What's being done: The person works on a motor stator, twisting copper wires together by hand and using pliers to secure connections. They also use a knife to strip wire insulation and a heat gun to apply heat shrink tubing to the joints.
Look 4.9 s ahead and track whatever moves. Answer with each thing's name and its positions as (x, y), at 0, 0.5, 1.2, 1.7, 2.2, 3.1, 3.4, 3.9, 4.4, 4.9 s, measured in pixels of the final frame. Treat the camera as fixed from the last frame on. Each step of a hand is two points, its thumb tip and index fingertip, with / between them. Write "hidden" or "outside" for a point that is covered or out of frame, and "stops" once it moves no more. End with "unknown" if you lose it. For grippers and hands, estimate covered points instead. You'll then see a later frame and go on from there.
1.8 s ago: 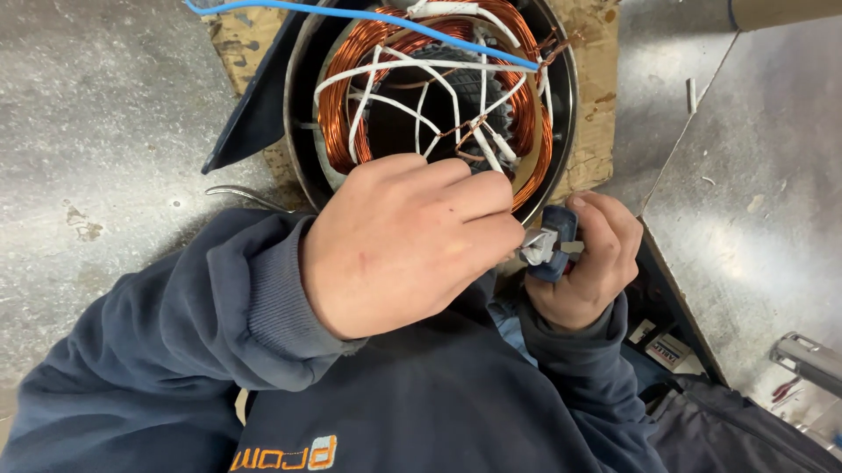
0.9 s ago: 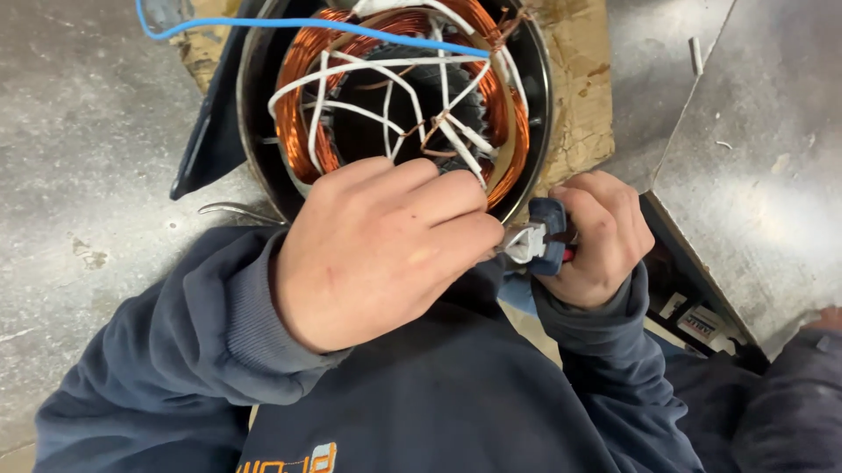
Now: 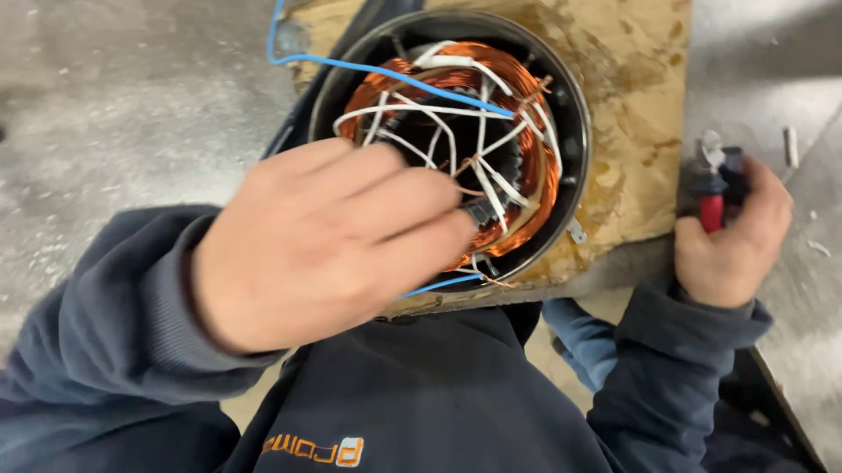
red and blue side cutters: (720, 191) (709, 205) (711, 215) (741, 85) stops
motor stator with copper windings: (451, 151) (451, 151) (451, 151) (451, 183) (468, 153) (478, 157) (471, 151) (479, 129) (493, 153) (501, 152)
stained cardboard sheet: (612, 131) (612, 131) (612, 131) (612, 131) (577, 13) outside outside outside (275, 90) (275, 90)
silver needle-nose pliers: (320, 220) (320, 220) (320, 220) (320, 220) (320, 220) (361, 260) (247, 218) (212, 202) (165, 181) (102, 153)
left hand: (434, 248)/(455, 224) (487, 237)/(481, 216) (253, 152)/(264, 141) (230, 132)/(301, 7) (233, 173)/(275, 75) (328, 275)/(312, 236) (211, 242)/(199, 198) (264, 108)/outside (330, 124)/outside (365, 276)/(324, 210)
right hand: (701, 221)/(735, 173) (690, 234)/(744, 190) (712, 256)/(761, 221) (509, 322)/(608, 241) (585, 244)/(555, 190) (584, 184)/(584, 140) (580, 182)/(580, 142) (563, 225)/(607, 174) (506, 233)/(582, 172) (555, 213)/(583, 175)

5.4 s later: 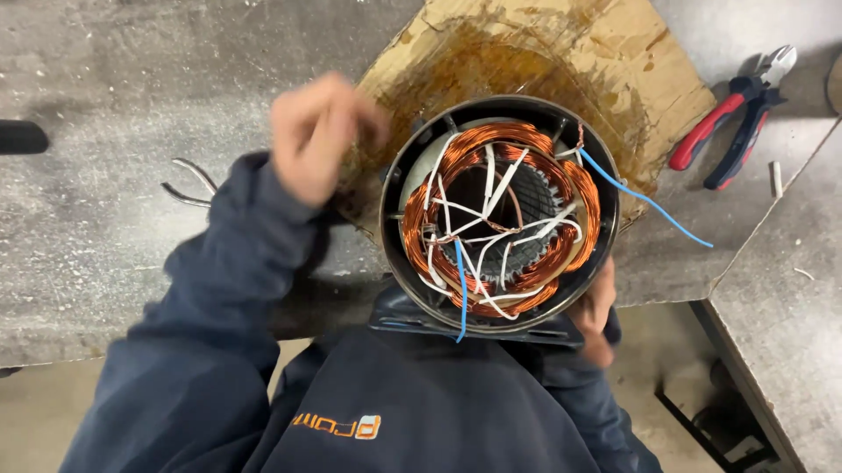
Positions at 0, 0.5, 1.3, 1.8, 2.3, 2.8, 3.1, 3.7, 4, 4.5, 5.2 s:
motor stator with copper windings: (499, 214) (525, 231) (486, 187) (489, 157) stops
left hand: (352, 116)/(377, 132) (437, 116)/(489, 117) (357, 153)/(363, 142) (447, 247)/(452, 226) (443, 250)/(461, 232) (451, 256)/(464, 243) (345, 217)/(350, 208) (420, 226)/(438, 204) (418, 215)/(435, 193) (409, 214)/(426, 191) (421, 223)/(449, 208)
right hand: (586, 276)/(594, 242) (613, 280)/(634, 228) (745, 290)/(764, 265) (516, 298)/(534, 282) (492, 261)/(497, 245) (492, 264)/(497, 254) (494, 267)/(504, 257) (485, 241)/(489, 220) (473, 244)/(473, 221) (470, 246)/(469, 227) (476, 257)/(490, 233)

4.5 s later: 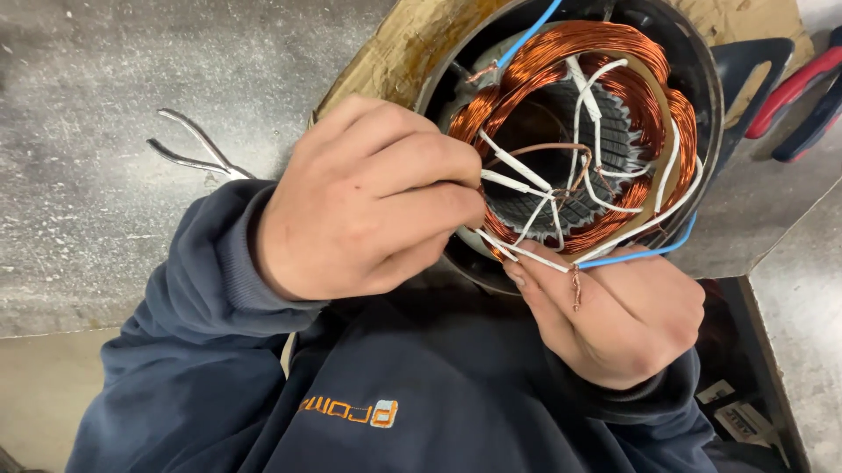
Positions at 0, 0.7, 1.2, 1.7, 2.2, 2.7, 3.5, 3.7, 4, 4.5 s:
left hand: (445, 224)/(475, 201) (461, 239)/(506, 225) (502, 262)/(514, 249) (465, 247)/(498, 229) (469, 252)/(470, 253) (487, 255)/(465, 250) (508, 255)/(501, 251) (502, 257)/(510, 264) (501, 256)/(526, 259) (501, 252)/(523, 255)
right hand: (517, 257)/(524, 242) (522, 271)/(548, 247) (510, 278)/(538, 258) (562, 272)/(576, 256) (549, 277)/(556, 258) (535, 280)/(544, 265) (536, 276)/(536, 265) (535, 276)/(538, 263) (531, 270)/(534, 249) (533, 271)/(535, 249)

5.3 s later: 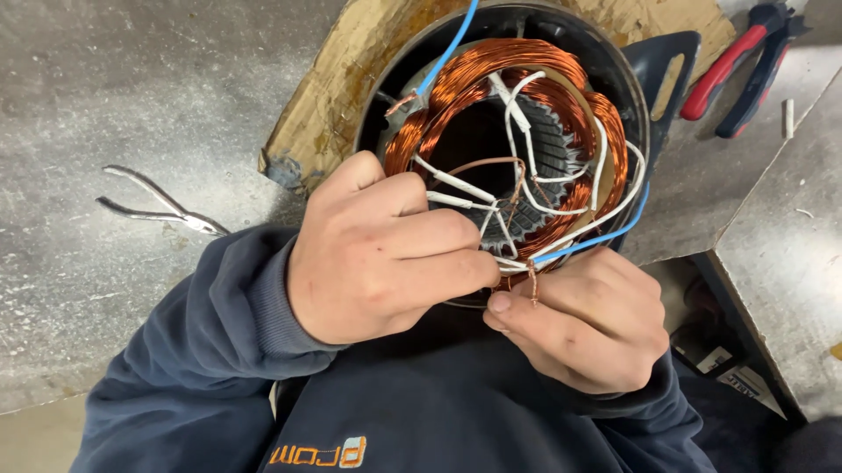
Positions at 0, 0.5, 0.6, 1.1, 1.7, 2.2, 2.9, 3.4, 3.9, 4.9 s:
left hand: (467, 269)/(483, 269) (464, 264)/(494, 268) (464, 263)/(496, 267) (467, 269)/(485, 271) (466, 269)/(485, 274) (473, 273)/(496, 280) (480, 288)/(503, 274) (478, 285)/(496, 276) (478, 294)/(504, 287) (439, 248)/(463, 228)
right hand: (477, 312)/(501, 300) (568, 285)/(592, 272) (582, 277)/(604, 263) (490, 307)/(514, 268) (510, 289)/(520, 271) (511, 282)/(528, 252) (506, 270)/(516, 255) (513, 264)/(523, 250) (520, 270)/(529, 252) (521, 262)/(529, 251)

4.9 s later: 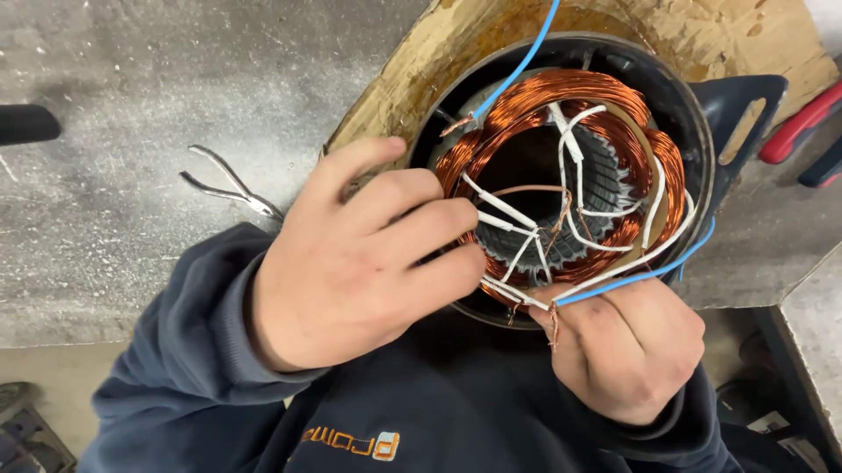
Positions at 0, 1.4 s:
left hand: (448, 271)/(472, 256) (520, 314)/(514, 300)
right hand: (534, 291)/(542, 283) (642, 321)/(653, 311)

